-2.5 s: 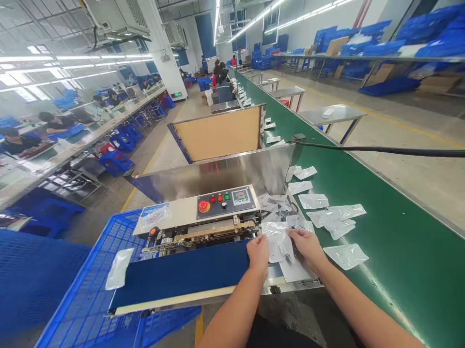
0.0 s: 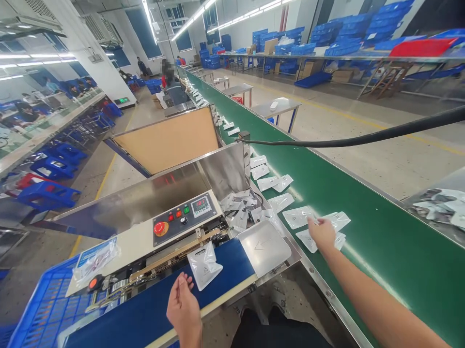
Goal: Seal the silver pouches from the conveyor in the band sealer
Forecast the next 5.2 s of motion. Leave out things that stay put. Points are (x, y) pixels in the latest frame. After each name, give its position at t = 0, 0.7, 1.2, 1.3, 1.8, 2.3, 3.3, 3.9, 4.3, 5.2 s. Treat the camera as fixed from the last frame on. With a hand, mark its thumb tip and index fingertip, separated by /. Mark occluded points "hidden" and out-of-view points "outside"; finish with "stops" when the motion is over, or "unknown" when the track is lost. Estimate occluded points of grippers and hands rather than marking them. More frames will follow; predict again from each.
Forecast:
silver pouch: (308, 239) (282, 263) (230, 257) (223, 254) (221, 272) (221, 272) (221, 272) hidden hidden hidden
silver pouch: (339, 241) (339, 241) (339, 241) (339, 241) (339, 241) (429, 295) (241, 269) (240, 282) stops
silver pouch: (336, 221) (336, 221) (336, 221) (336, 221) (336, 221) (336, 221) (336, 221) (336, 221) outside (243, 249)
left hand: (190, 270)/(189, 269) (265, 249)/(270, 254) (232, 239)/(234, 245) (226, 240)/(228, 245) (185, 273)/(184, 270) (239, 256)/(238, 255) (237, 242)/(238, 246) (195, 265)/(192, 265) (229, 261)/(227, 259) (232, 240)/(235, 243)
right hand: (299, 217)/(301, 220) (282, 247)/(279, 246) (244, 228)/(249, 238) (234, 229)/(241, 238) (361, 250)/(369, 254) (409, 290)/(412, 300) (254, 236)/(256, 245) (312, 234)/(309, 241) outside/(464, 308) (249, 234)/(254, 231)

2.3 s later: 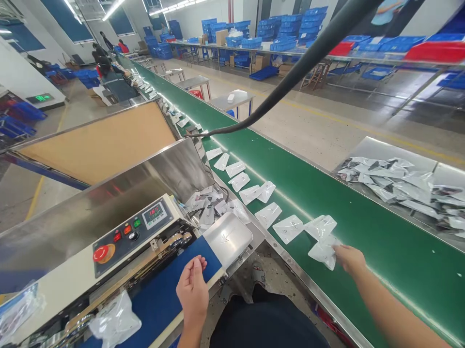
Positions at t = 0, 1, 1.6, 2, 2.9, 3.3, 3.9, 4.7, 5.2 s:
silver pouch: (325, 251) (167, 279) (148, 309) (148, 309) (148, 309) hidden hidden hidden hidden
silver pouch: (320, 227) (320, 227) (320, 227) (363, 249) (200, 251) (182, 263) (141, 300) (141, 300) hidden
silver pouch: (288, 228) (288, 228) (288, 228) (288, 228) (288, 228) (288, 228) (260, 243) (218, 265) (183, 261)
left hand: (198, 260)/(200, 258) (198, 245)/(201, 248) (154, 285)/(151, 286) (187, 268)/(189, 266) (194, 244)/(199, 246) (174, 257)/(178, 256) (182, 287)/(184, 282) (210, 258)/(215, 267) (174, 260)/(175, 260)
right hand: (336, 241)/(339, 248) (216, 234)/(219, 242) (266, 218)/(266, 224) (368, 240)/(366, 242) (210, 233)/(216, 228) (190, 243)/(195, 239) unknown

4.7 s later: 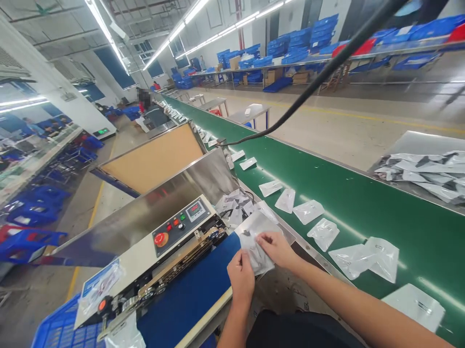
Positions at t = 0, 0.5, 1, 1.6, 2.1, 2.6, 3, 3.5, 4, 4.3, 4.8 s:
silver pouch: (254, 246) (221, 250) (196, 268) (196, 268) hidden hidden hidden hidden hidden hidden hidden
silver pouch: (416, 307) (416, 307) (321, 270) (259, 246) (225, 244) (193, 257) hidden hidden hidden hidden hidden
bunch of silver pouches: (367, 259) (367, 259) (367, 259) (367, 259) (367, 259) (453, 316) outside (437, 321) (390, 273) (396, 272) outside
bunch of silver pouches: (278, 194) (278, 194) (278, 194) (278, 194) (278, 194) (278, 194) (278, 194) (319, 215) (347, 243) (354, 238) (401, 174)
left hand: (244, 246)/(249, 256) (211, 251)/(212, 251) (230, 257)/(230, 257) (250, 242)/(254, 247) (217, 240)/(218, 241) unknown
right hand: (256, 235)/(258, 244) (241, 227)/(243, 234) unknown

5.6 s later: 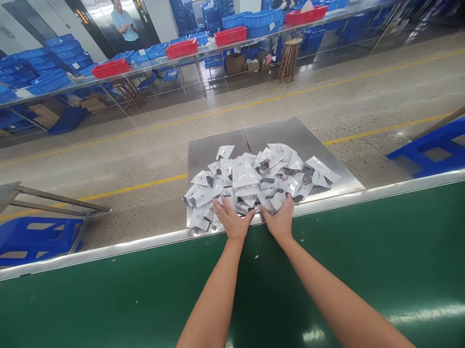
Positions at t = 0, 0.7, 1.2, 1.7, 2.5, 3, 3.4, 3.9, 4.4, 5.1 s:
bunch of silver pouches: (275, 198) (271, 213) (244, 208) (237, 212) hidden hidden hidden hidden hidden hidden
bunch of silver pouches: (231, 201) (220, 206) (220, 206) (220, 206) hidden hidden hidden hidden hidden hidden
left hand: (254, 209)/(221, 196) (253, 235)/(224, 216) unknown
right hand: (262, 206)/(291, 193) (262, 220)/(290, 201) (246, 200)/(251, 205) (238, 212)/(250, 200) outside unknown

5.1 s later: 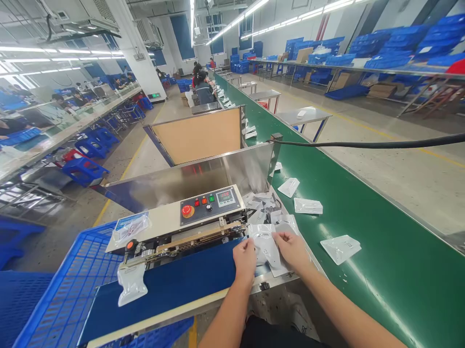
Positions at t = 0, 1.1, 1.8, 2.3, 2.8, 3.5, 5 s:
silver pouch: (264, 246) (195, 261) (195, 261) (195, 261) hidden hidden hidden
silver pouch: (340, 248) hidden (271, 254) (239, 245) (204, 258) (204, 258) hidden
silver pouch: (308, 206) (308, 206) (308, 206) (308, 206) (299, 224) (280, 261) (195, 261)
silver pouch: (288, 187) (288, 187) (288, 187) (288, 187) (288, 187) (288, 187) (337, 244)
left hand: (255, 237)/(257, 246) (243, 268)/(244, 267) (261, 245)/(265, 255) (227, 239)/(228, 242) (219, 268)/(218, 267) (270, 256)/(272, 259) (220, 271)/(219, 268)

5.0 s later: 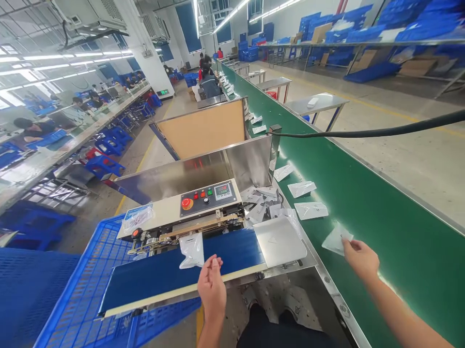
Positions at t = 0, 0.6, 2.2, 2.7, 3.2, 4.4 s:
silver pouch: (337, 239) (266, 252) (173, 256) (173, 256) (173, 256) hidden
silver pouch: (311, 210) (311, 210) hidden (305, 228) (263, 251) (191, 249)
silver pouch: (302, 189) (302, 189) (302, 189) (302, 189) (302, 189) (347, 248)
left hand: (214, 260)/(216, 257) (260, 246)/(265, 255) (221, 254)/(222, 253) (259, 253)/(257, 244) (252, 239)/(257, 247) (230, 279)/(231, 276)
right hand: (345, 235)/(345, 241) (272, 248)/(271, 250) unknown

